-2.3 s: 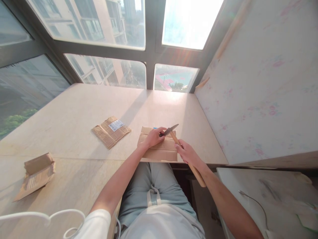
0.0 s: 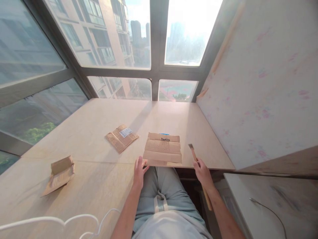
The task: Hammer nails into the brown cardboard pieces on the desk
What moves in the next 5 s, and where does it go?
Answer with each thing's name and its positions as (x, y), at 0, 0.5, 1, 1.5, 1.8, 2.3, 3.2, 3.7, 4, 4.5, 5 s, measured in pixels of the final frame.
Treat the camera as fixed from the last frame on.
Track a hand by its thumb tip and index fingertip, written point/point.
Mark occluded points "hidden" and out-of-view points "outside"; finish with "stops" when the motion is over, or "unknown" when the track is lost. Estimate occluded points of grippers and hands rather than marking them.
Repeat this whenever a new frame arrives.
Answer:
wooden-handled hammer: hidden (191, 153) (190, 151) (191, 152) (191, 152) (193, 155) (193, 155) (192, 154) (199, 156) (228, 168) (232, 171)
flat corrugated cardboard sheet: (163, 149) (163, 148) (163, 148) (163, 147) (163, 148) (163, 149) (163, 149) (164, 147) (163, 144) (186, 140) (207, 135)
bunch of small black nails: (165, 140) (165, 140) (165, 140) (165, 139) (166, 140) (165, 140) (165, 140) (166, 139) (166, 137) (187, 132) (207, 129)
left hand: (141, 157)/(142, 156) (143, 154)/(146, 151) (145, 153)/(148, 149) (138, 154)/(146, 150) (137, 152)/(146, 148) (146, 164)/(147, 165) (140, 160)/(143, 159) (141, 149)/(149, 145) (141, 144)/(150, 141) (165, 138)/(175, 136) (186, 129)/(196, 131)

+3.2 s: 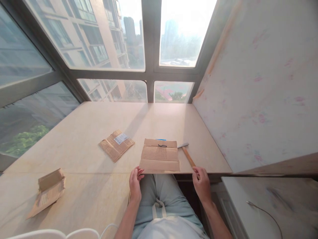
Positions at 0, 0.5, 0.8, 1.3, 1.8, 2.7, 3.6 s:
wooden-handled hammer: (191, 161) (190, 159) (197, 161) (226, 175) (231, 179) (179, 148) (180, 148)
flat corrugated cardboard sheet: (160, 156) (161, 153) (160, 151) (184, 145) (205, 139) stops
bunch of small black nails: (162, 146) (163, 145) (164, 143) (185, 137) (204, 132) stops
left hand: (137, 170)/(140, 168) (138, 157)/(146, 152) (138, 152)/(146, 147) (162, 144)/(172, 142) (183, 133)/(194, 135) (162, 170)/(162, 170) (163, 186)/(162, 187)
right hand: (192, 172)/(191, 169) (191, 164)/(191, 162) (199, 166)/(198, 164) (226, 180)/(223, 176) (230, 187)/(227, 181) (179, 153)/(179, 152) (180, 153)/(180, 152)

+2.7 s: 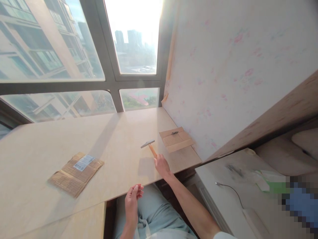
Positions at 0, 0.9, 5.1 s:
left hand: (138, 185)/(140, 185) (144, 202)/(144, 203) unknown
right hand: (155, 159)/(156, 158) (156, 158)/(157, 158) (177, 133)/(175, 132)

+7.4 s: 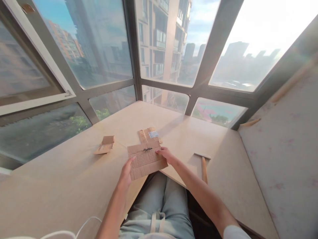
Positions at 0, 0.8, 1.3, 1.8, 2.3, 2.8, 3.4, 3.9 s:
flat corrugated cardboard sheet: (147, 159) (139, 157) (149, 172) (150, 174) (150, 172) (156, 162) (160, 160) (157, 160)
bunch of small black nails: (148, 149) (143, 149) (155, 161) (157, 159) (158, 156) stops
left hand: (137, 157)/(139, 156) (126, 159)/(119, 152) (155, 162)/(152, 162) (156, 164)/(154, 165) (152, 161)/(152, 163) (154, 153)/(152, 148) (154, 157)/(152, 156) (153, 157)/(152, 155)
right hand: (156, 151)/(156, 151) (148, 150)/(150, 149) (157, 163)/(159, 162) (162, 164)/(161, 163) (160, 161)/(160, 161) (166, 157)/(167, 156) (172, 156)/(171, 155) (160, 155)/(159, 154)

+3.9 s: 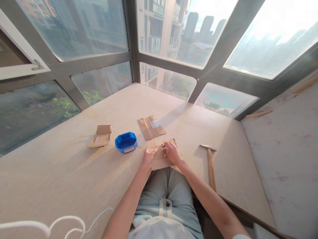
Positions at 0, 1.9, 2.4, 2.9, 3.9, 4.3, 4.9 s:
bunch of small black nails: (163, 146) (151, 146) (159, 142) (159, 142) (159, 146) stops
right hand: (164, 148)/(163, 145) (151, 146)/(147, 147) (132, 160)/(129, 161) (130, 160)/(125, 161) (161, 144)/(160, 146) stops

